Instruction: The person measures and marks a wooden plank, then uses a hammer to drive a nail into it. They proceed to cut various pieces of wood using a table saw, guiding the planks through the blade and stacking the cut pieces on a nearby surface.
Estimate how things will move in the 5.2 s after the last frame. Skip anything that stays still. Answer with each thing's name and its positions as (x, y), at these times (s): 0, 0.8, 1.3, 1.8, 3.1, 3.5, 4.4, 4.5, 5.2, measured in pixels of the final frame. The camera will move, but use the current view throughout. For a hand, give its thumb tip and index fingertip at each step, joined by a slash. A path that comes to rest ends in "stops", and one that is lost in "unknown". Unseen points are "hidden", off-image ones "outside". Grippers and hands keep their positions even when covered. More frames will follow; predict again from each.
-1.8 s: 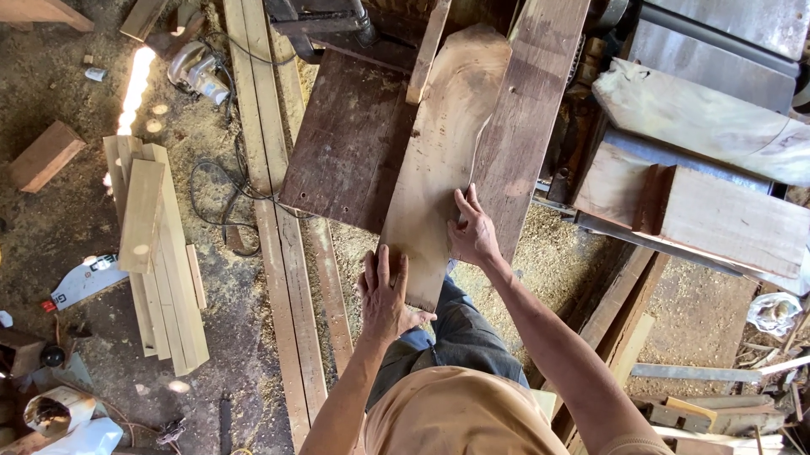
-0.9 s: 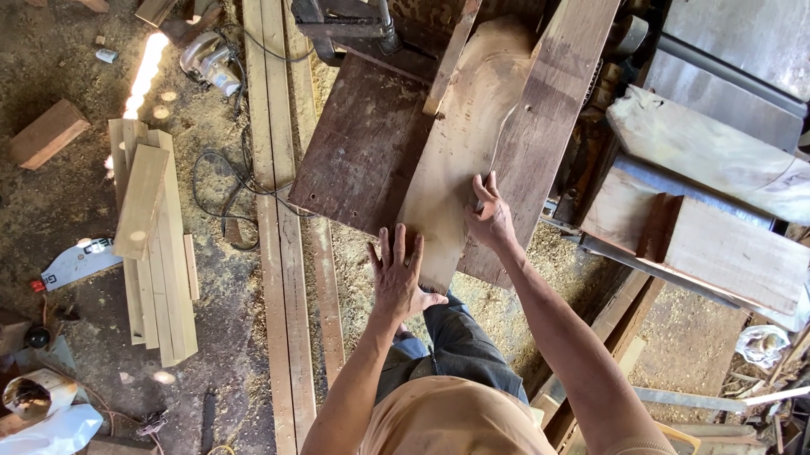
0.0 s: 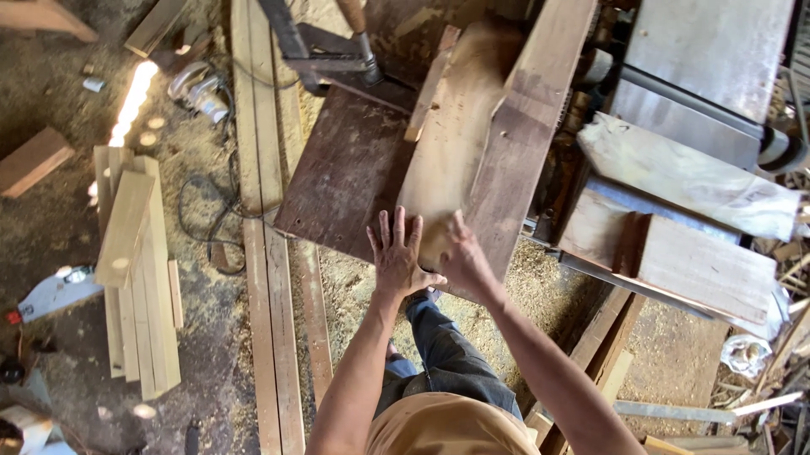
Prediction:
long wooden plank with a rounded end: (458, 139) (456, 138) (461, 138) (462, 134) (476, 124) (474, 117) (477, 109) (477, 108) (480, 96)
left hand: (440, 280)/(419, 218) (440, 277)/(418, 215) (433, 277)/(423, 213) (439, 270)/(424, 209) (417, 236)/(431, 200) (415, 230)/(426, 202) (415, 223)/(430, 195) (416, 222)/(430, 193) (417, 213)/(431, 187)
right hand: (447, 257)/(441, 222) (440, 270)/(436, 233) (435, 267)/(435, 227) (441, 265)/(441, 223) (443, 259)/(447, 232) (444, 255)/(450, 227) (525, 208)/(525, 199) (524, 191)/(525, 183) (510, 133)/(506, 130)

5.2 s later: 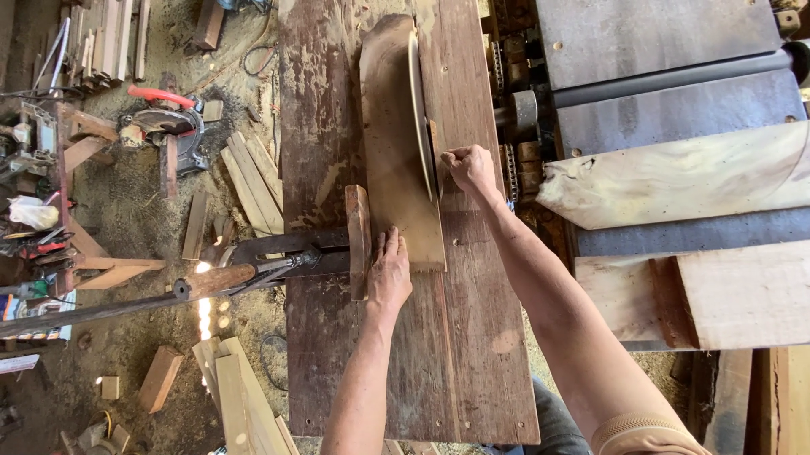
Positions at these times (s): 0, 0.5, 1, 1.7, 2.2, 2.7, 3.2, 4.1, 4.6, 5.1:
long wooden plank with a rounded end: (397, 145) (398, 140) (397, 124) (396, 105) (396, 102) (395, 103) (397, 138) (399, 267) (397, 343) (418, 384)
small wooden push stick: (437, 154) (440, 159) (469, 147) (464, 148) (452, 145) (445, 156) (466, 156) (445, 304) (419, 404) outside
left hand: (398, 273)/(400, 243) (402, 274)/(399, 240) (404, 256)/(399, 219) (402, 233)/(398, 197) (403, 231)/(398, 198) (401, 232)/(402, 197) (401, 270)/(398, 236) (429, 407)/(406, 359) (437, 433)/(392, 405) outside/(404, 447)
right hand: (448, 156)/(445, 155) (439, 162)/(440, 160) (474, 163)/(471, 160) (449, 168)/(459, 164) (440, 168)/(448, 167) (438, 175)/(447, 174) (453, 172)/(458, 172) (450, 275)/(461, 297) (444, 384)/(448, 374) (457, 434)/(462, 417)

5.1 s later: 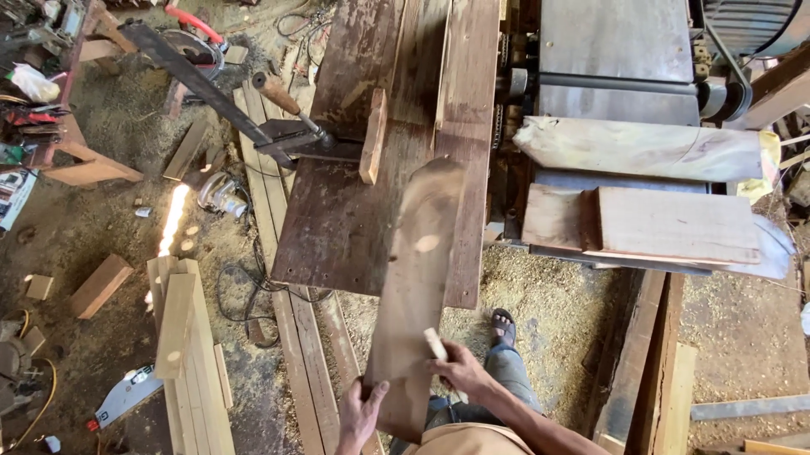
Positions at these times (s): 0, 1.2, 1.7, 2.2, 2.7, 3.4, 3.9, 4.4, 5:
long wooden plank with a rounded end: (415, 297) (518, 257) (563, 293) (603, 271) (603, 271) (560, 262) (590, 391) (553, 439) (532, 453)
small wooden push stick: (437, 346) (603, 312) (633, 358) (637, 338) hidden hidden hidden hidden hidden
thin dark wooden offcut strip: (442, 78) (442, 78) (632, 299) (623, 297) (793, 376) hidden hidden hidden hidden
left hand: (384, 384)/(369, 383) (392, 257)/(364, 252) (510, 359)/(517, 363) (528, 352)/(530, 363) (577, 387)/(571, 363) (498, 345)/(482, 356) (487, 403)/(494, 402) (436, 428)/(447, 412) (484, 428)/(475, 423)
right hand: (429, 363)/(434, 352) (575, 319)/(570, 325) (597, 358)/(590, 342) (614, 330)/(613, 330) (713, 371)/(711, 364) (562, 331)/(552, 328) (588, 348)/(563, 321) (541, 424)/(526, 420) outside

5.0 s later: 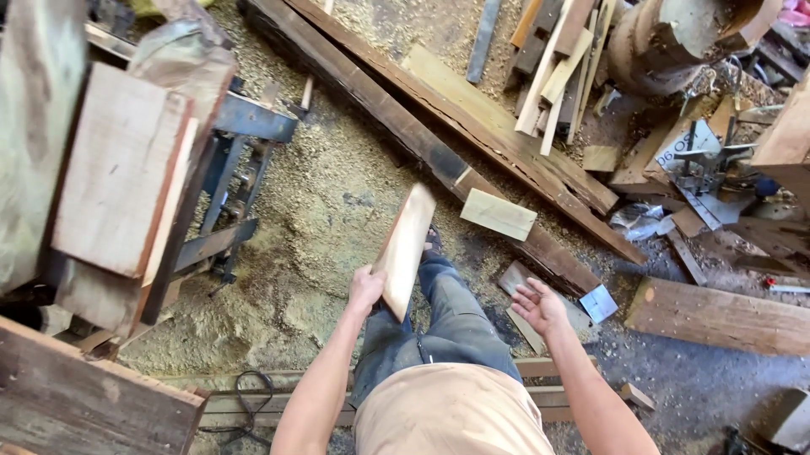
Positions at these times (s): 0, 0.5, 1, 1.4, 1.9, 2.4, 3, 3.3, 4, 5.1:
long wooden plank with a rounded end: (405, 250) (438, 114) stops
short pale rectangular board: (120, 168) (120, 168) (120, 168) (97, 55) (43, 114) (42, 373) outside (115, 413) outside (53, 419)
left hand: (382, 276)/(381, 277) (358, 289)/(350, 282) (261, 235)/(238, 227) (281, 161)/(217, 111) (301, 243)/(250, 227) (281, 347)/(245, 349) (297, 379)/(301, 370) (314, 360)/(313, 353) (227, 447)/(235, 385) (256, 355)/(243, 338)
right hand: (527, 278)/(523, 279) (493, 241)/(491, 241) (357, 118)/(363, 103) (314, 77)/(335, 60) (311, 92)/(294, 114) (235, 194)/(239, 211) (232, 296)/(218, 289) (253, 297)/(272, 288) (249, 340)/(221, 324) (270, 255)/(263, 235)

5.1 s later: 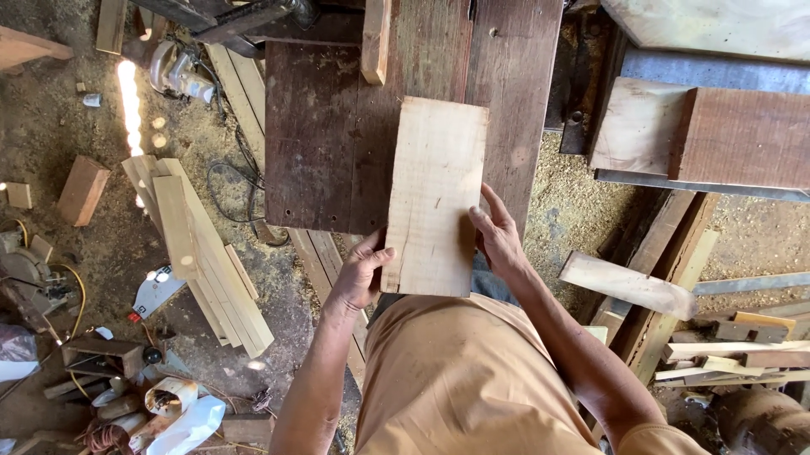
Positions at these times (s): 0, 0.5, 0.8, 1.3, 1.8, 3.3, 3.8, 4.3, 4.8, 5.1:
short pale rectangular board: (435, 197) (453, 182) (461, 180) (429, 159) (420, 108) (409, 122) (411, 178) (404, 178) (357, 194) (385, 183)
left hand: (397, 248)/(397, 219) (426, 273)/(420, 235) (410, 254)/(395, 211) (387, 203)/(382, 208) (404, 203)/(398, 166) (398, 220)/(386, 183) (383, 259)/(384, 232) (376, 251)/(375, 231) (298, 211)/(250, 160) (339, 241)/(353, 241)
right hand: (478, 207)/(485, 185) (459, 200)/(474, 171) (468, 184)/(477, 176) (433, 176)/(449, 136) (432, 215)/(442, 150) (424, 224)/(430, 161) (447, 261)/(439, 219) (453, 253)/(434, 215) (403, 196)/(407, 178) (435, 173)/(432, 180)

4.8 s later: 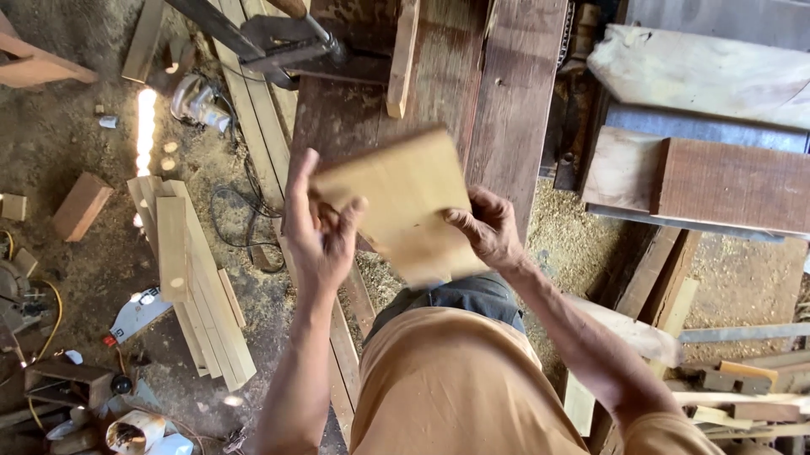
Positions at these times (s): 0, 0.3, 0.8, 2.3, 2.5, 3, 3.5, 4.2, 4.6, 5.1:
short pale rectangular board: (402, 205) (421, 201) (449, 220) (433, 173) (430, 188) (443, 174) (435, 168) (434, 134) (434, 131) (431, 126)
left hand: (358, 212)/(318, 166) (377, 250)/(386, 253) (437, 275)/(437, 260) (410, 224)/(399, 207) (442, 232)/(420, 205) (406, 213)/(398, 190) (417, 249)/(417, 207) (423, 221)/(416, 175) stops
right hand: (438, 212)/(442, 197) (466, 194)/(460, 202) (469, 178)/(441, 203) (454, 173)/(440, 185) (431, 182)/(408, 196) (464, 186)/(464, 188) (450, 255)/(453, 196) (446, 233)/(456, 166) (448, 229)/(458, 164) (445, 233)/(454, 156)

